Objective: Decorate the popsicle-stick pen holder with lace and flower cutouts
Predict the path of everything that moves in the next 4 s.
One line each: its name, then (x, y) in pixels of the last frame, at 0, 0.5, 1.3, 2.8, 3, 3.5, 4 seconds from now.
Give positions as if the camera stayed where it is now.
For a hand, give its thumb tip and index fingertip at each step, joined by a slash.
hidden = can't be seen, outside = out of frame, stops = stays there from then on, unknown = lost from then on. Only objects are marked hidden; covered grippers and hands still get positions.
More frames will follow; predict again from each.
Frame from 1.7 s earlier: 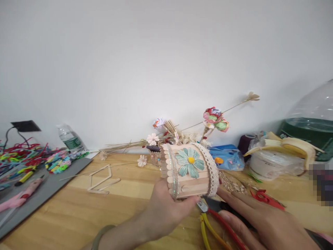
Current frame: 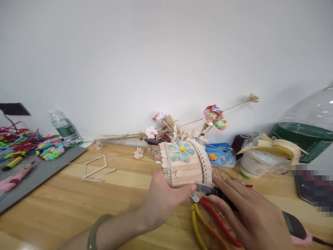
left hand: (199, 185)/(199, 167) (196, 182)/(194, 165) (197, 181)/(196, 162) (195, 178)/(195, 161) (196, 179)/(194, 159) (199, 182)/(196, 164) (198, 184)/(198, 165)
right hand: (216, 194)/(209, 178) (215, 191)/(209, 175) (215, 193)/(207, 177) (213, 190)/(208, 170) (214, 191)/(208, 171) (216, 194)/(208, 174) (216, 192)/(207, 174)

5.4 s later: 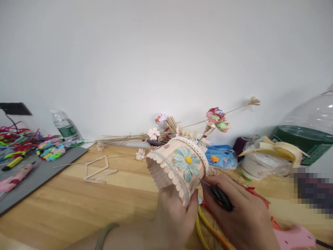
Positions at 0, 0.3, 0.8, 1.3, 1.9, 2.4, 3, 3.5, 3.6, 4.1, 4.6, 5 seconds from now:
popsicle-stick pen holder with lace and flowers: (178, 167) (182, 167) (188, 168) (192, 173) (192, 174) (193, 178) (187, 181) (184, 180) (186, 182) (185, 184) (191, 179) (190, 167)
black utility knife: (220, 196) (226, 192) (232, 191) (240, 194) (250, 198) (242, 198) (249, 200) (244, 199) (240, 202) (248, 203) (283, 200) (255, 201)
left hand: (194, 187)/(200, 177) (198, 181)/(202, 170) (206, 184)/(208, 169) (197, 180)/(194, 162) (198, 180)/(194, 160) (187, 177)/(187, 164) (172, 157)/(181, 163) (171, 155)/(176, 162) (172, 155)/(182, 161) (174, 153)/(190, 159) (185, 164)/(188, 165) (184, 188)/(186, 170)
right hand: (208, 186)/(203, 183) (208, 183)/(206, 185) (210, 185)/(209, 189) unknown

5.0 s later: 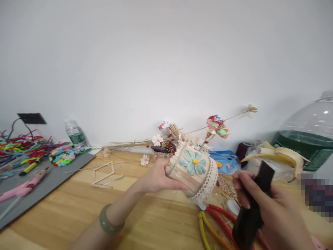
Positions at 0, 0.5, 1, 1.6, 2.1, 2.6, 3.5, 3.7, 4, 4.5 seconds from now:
popsicle-stick pen holder with lace and flowers: (193, 172) (188, 166) (194, 179) (200, 193) (193, 171) (191, 170) (195, 161) (193, 158) (187, 170) (189, 170)
black utility knife: (254, 205) (242, 207) (248, 200) (252, 198) (259, 201) (234, 203) (238, 203) (237, 204) (231, 209) (235, 201)
left hand: (187, 191)/(189, 175) (187, 174)/(186, 164) (178, 170)/(182, 160) (182, 178)/(188, 165) (177, 154)/(189, 155) (167, 149)/(187, 151) (187, 183)/(201, 181) (176, 173)/(183, 178) (168, 174)/(172, 180) (167, 175)/(172, 178)
right hand: (238, 174)/(237, 181) (224, 185)/(227, 193) (231, 172)/(228, 173) (223, 182)/(218, 174) (248, 171)/(238, 175) (209, 185)/(212, 169) (214, 182)/(217, 171) (213, 182)/(215, 172) (210, 182)/(211, 188) (220, 177)/(218, 190)

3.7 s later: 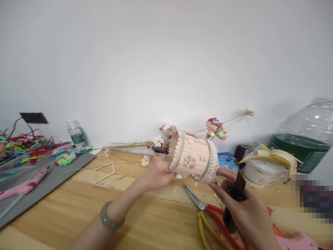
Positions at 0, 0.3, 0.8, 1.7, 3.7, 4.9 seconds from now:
popsicle-stick pen holder with lace and flowers: (193, 158) (187, 170) (189, 170) (189, 169) (196, 170) (188, 171)
black utility knife: (234, 201) (228, 206) (232, 198) (242, 201) (235, 202) (220, 192)
left hand: (177, 172)/(184, 177) (168, 173)/(172, 179) (168, 174)/(173, 177) (170, 175)/(178, 175) (193, 186)/(194, 164) (202, 191)/(206, 181)
right hand: (212, 181)/(214, 171) (209, 181)/(210, 187) (218, 176)/(216, 189) (220, 181)/(220, 178) (211, 182)/(214, 174) (216, 191)/(218, 188)

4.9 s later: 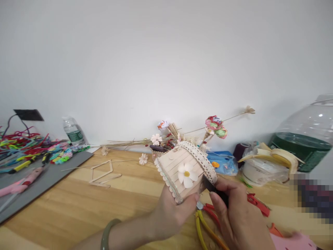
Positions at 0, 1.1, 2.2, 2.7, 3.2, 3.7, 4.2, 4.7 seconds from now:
popsicle-stick pen holder with lace and flowers: (185, 172) (184, 180) (182, 181) (181, 183) (187, 179) (189, 181) (185, 175) (185, 173)
black utility knife: (219, 193) (218, 193) (221, 195) (218, 193) (226, 200) (235, 208) (240, 200) (218, 200)
left hand: (199, 193)/(205, 181) (202, 203)/(199, 180) (201, 204)/(197, 182) (200, 206)/(191, 183) (190, 181)/(185, 159) (187, 178)/(188, 157) (187, 178)/(182, 156) (191, 183)/(187, 170)

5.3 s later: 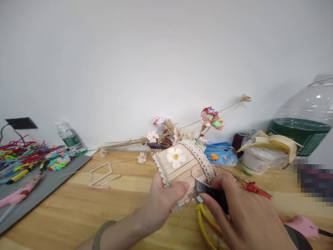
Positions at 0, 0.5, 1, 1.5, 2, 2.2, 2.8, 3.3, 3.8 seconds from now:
black utility knife: (216, 194) (219, 193) (220, 195) (220, 194) (220, 193) (220, 193) (223, 195) (222, 193) (231, 192)
left hand: (189, 179)/(185, 166) (191, 181)/(182, 158) (190, 181)/(181, 158) (193, 183)/(182, 158) stops
right hand: (202, 192)/(213, 194) (204, 188)/(215, 193) (206, 192)/(215, 193) (206, 190)/(217, 195) (205, 189)/(216, 192) (206, 189)/(217, 194) (209, 190)/(218, 192) (208, 188)/(218, 192) (214, 188)/(219, 192)

